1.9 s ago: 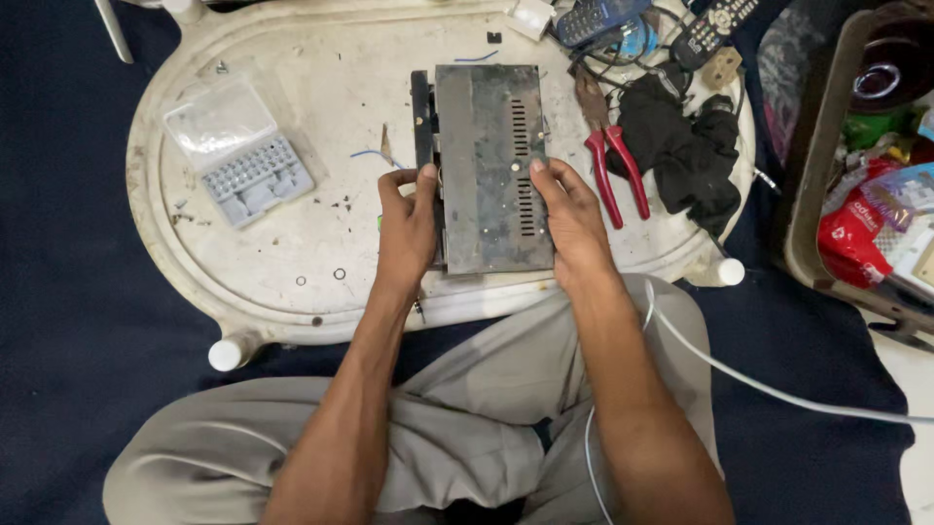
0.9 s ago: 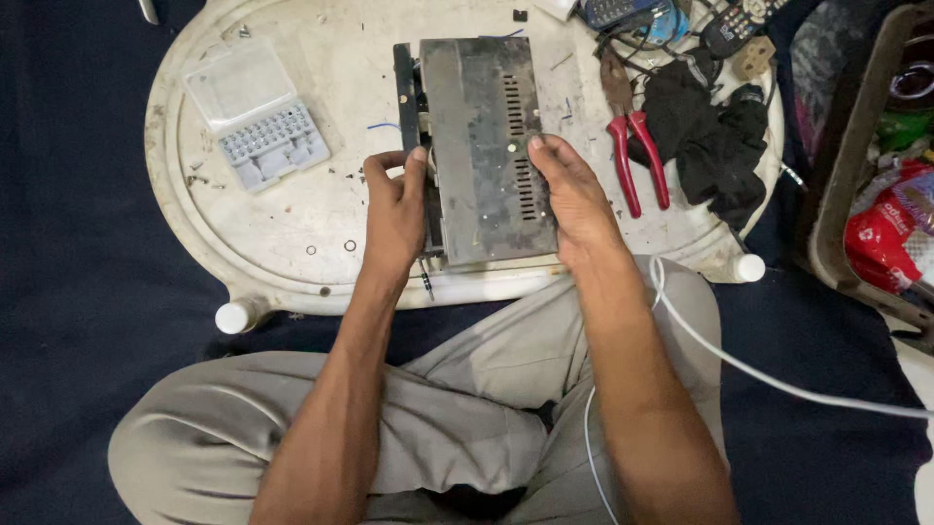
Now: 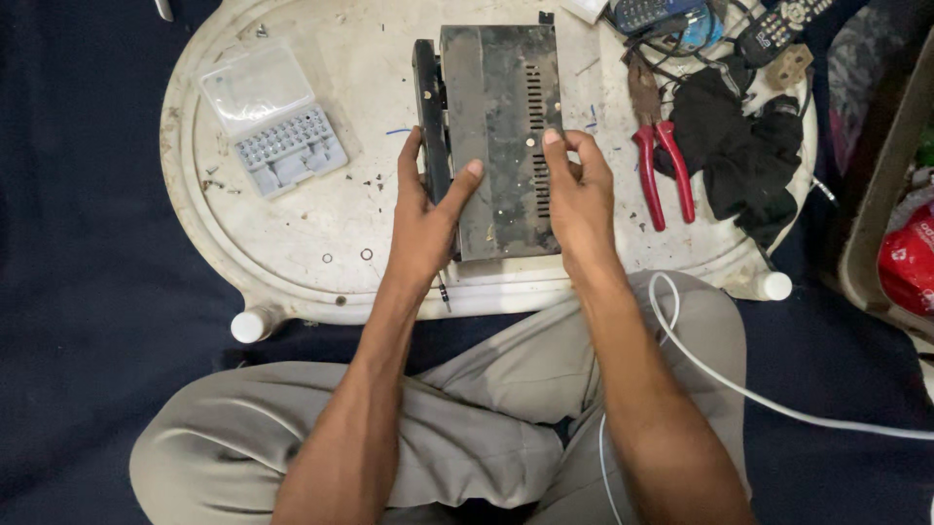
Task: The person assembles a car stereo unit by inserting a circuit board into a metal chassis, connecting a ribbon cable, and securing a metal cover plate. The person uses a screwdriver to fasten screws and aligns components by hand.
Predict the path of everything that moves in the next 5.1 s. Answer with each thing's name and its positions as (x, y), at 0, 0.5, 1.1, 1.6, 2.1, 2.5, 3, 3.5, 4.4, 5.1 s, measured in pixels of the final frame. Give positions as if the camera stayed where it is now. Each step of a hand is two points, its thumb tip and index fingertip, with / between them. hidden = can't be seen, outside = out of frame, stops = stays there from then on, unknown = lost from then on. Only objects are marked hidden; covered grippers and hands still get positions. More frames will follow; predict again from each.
grey metal car stereo with black faceplate: (493, 143) (495, 134) (512, 160) (526, 146) (553, 158) (556, 145) (542, 152) (544, 149) (544, 138) (547, 108)
left hand: (476, 162)/(420, 126) (466, 147)/(416, 122) (471, 144)/(429, 121) (500, 172)/(439, 84) (528, 209)/(493, 115) (476, 158)/(471, 103) (471, 165)/(474, 123) (465, 166)/(474, 123) (480, 157)/(485, 104) (485, 134)/(488, 74)
right hand: (550, 136)/(543, 145) (549, 133)/(546, 130) (559, 165)/(577, 127) (559, 197)/(583, 138) (572, 186)/(626, 97) (575, 156)/(650, 66) (487, 202)/(537, 105) (498, 203)/(548, 110) (498, 189)/(548, 97) (506, 163)/(546, 62)

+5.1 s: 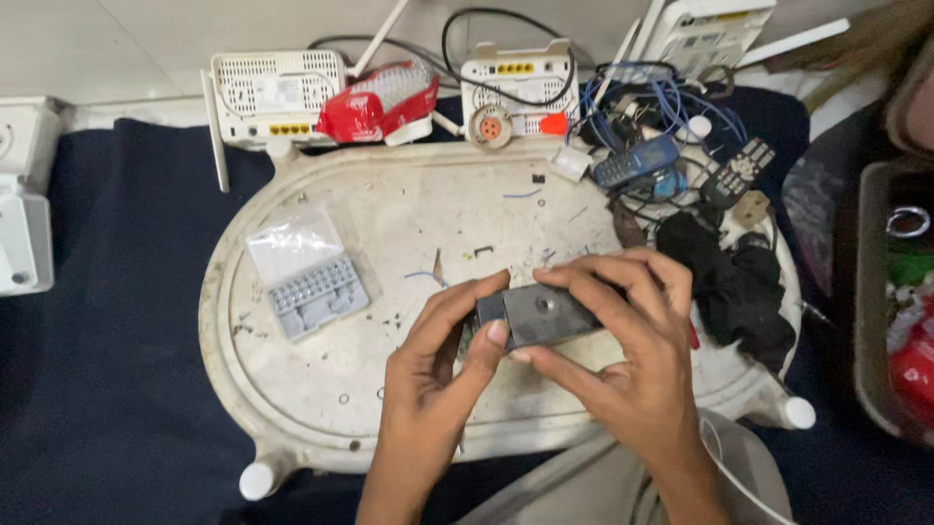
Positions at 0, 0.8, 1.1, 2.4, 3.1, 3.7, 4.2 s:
grey metal car stereo with black faceplate: (555, 312) (561, 293) (558, 285) (552, 310) (548, 307) (546, 306) (539, 314)
left hand: (500, 337)/(501, 284) (499, 310)/(492, 258) (489, 301)/(486, 266) (479, 339)/(478, 276) (481, 357)/(468, 279) (499, 366)/(474, 275) (524, 358)/(461, 279)
right hand: (521, 357)/(550, 278) (538, 331)/(575, 247) (535, 329)/(569, 244) (531, 345)/(564, 270) (526, 340)/(562, 269) (530, 336)/(563, 266) (535, 343)/(564, 272)

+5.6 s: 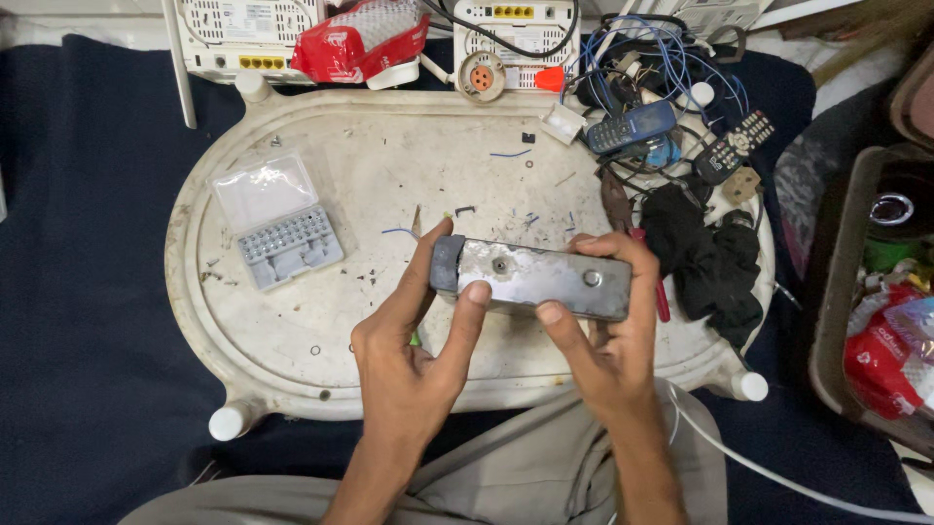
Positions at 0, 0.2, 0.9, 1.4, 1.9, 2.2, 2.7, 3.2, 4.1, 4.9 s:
grey metal car stereo with black faceplate: (531, 277) (541, 274) (533, 280) (538, 293) (544, 300) (549, 300) (548, 306) (550, 308) (549, 310) (547, 316)
left hand: (480, 289)/(438, 221) (490, 286)/(446, 216) (486, 287)/(446, 215) (491, 296)/(453, 217) (499, 301)/(476, 233) (497, 298)/(472, 236) (498, 304)/(478, 239) (501, 299)/(479, 233) (498, 292)/(479, 232) (502, 299)/(480, 231)
right hand: (547, 308)/(597, 242) (554, 304)/(605, 230) (517, 316)/(549, 239) (521, 325)/(557, 230) (521, 345)/(528, 238) (547, 348)/(540, 251) (567, 355)/(541, 250) (590, 323)/(552, 253) (685, 292)/(550, 259) (673, 319)/(539, 249)

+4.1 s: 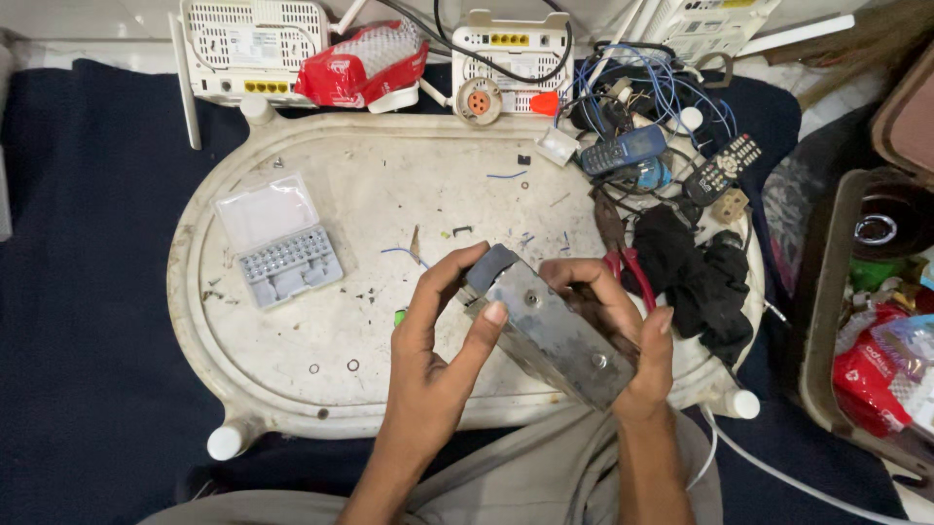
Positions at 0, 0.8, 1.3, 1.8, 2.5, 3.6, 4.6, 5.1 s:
grey metal car stereo with black faceplate: (549, 327) (547, 332) (543, 333) (544, 334) (544, 337) (528, 330) (546, 332) (545, 334)
right hand: (678, 309)/(549, 277) (667, 335)/(538, 267) (638, 335)/(535, 268) (667, 324)/(531, 269) (560, 330)/(533, 275) (580, 416)/(571, 331) (533, 394)/(561, 279) (530, 395)/(558, 285)

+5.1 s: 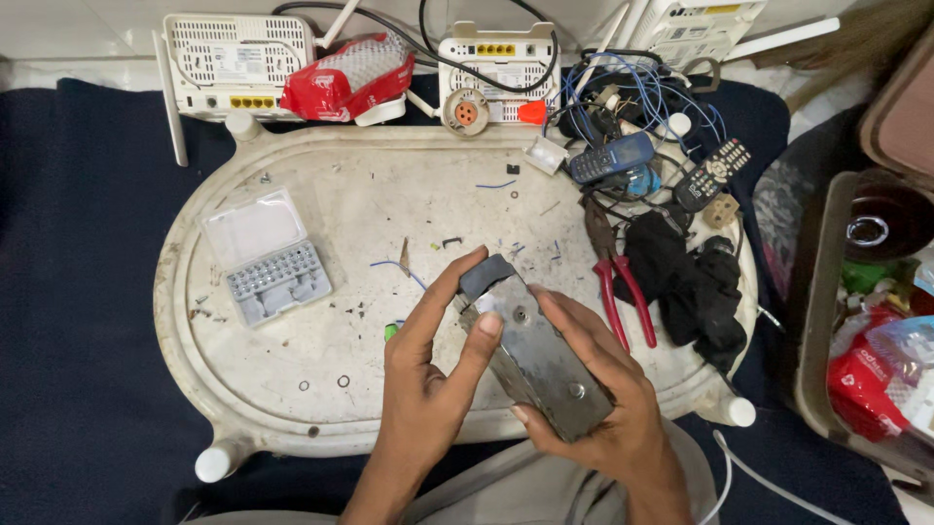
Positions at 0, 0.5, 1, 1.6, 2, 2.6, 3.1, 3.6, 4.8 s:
grey metal car stereo with black faceplate: (533, 347) (535, 347) (536, 346) (549, 343) (551, 338) (558, 333) (556, 335) (540, 336) (545, 345)
left hand: (495, 319)/(478, 257) (496, 319)/(478, 257) (500, 321)/(482, 253) (509, 323)/(500, 252) (506, 325)/(490, 257) (536, 323)/(533, 293) (517, 317)/(518, 285) (504, 318)/(508, 294) (507, 327)/(507, 302)
right hand: (521, 408)/(545, 297) (520, 412)/(547, 294) (543, 421)/(520, 270) (559, 402)/(542, 268) (571, 390)/(544, 265) (571, 380)/(547, 260) (575, 366)/(548, 268) (609, 313)/(555, 302) (611, 335)/(612, 339)

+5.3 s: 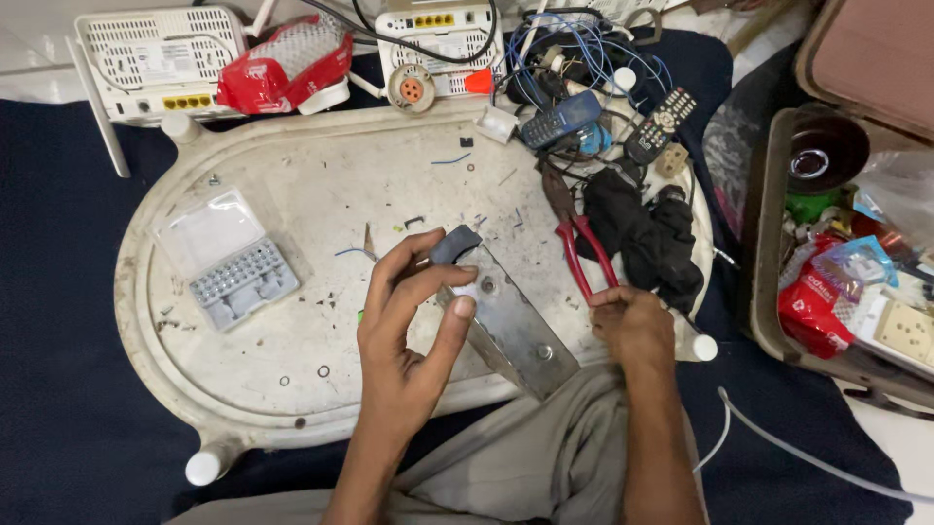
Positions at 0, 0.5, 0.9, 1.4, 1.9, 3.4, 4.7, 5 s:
grey metal car stereo with black faceplate: (504, 314) (503, 319) (512, 328) (514, 328) (518, 317) (503, 341) stops
small screw: hidden hidden (570, 278) (508, 272) (510, 281) hidden hidden hidden
left hand: (464, 304)/(463, 276) (467, 310)/(464, 282) (473, 315)/(471, 286) (476, 320)/(469, 285) (471, 315)/(472, 269) (458, 351)/(439, 264) (421, 318)/(441, 272) (415, 314)/(443, 275)
right hand: (594, 311)/(591, 304) (571, 306)/(577, 309) (587, 279)/(581, 271) (526, 285)/(519, 265) (530, 281)/(521, 270) (519, 312)/(502, 304) stops

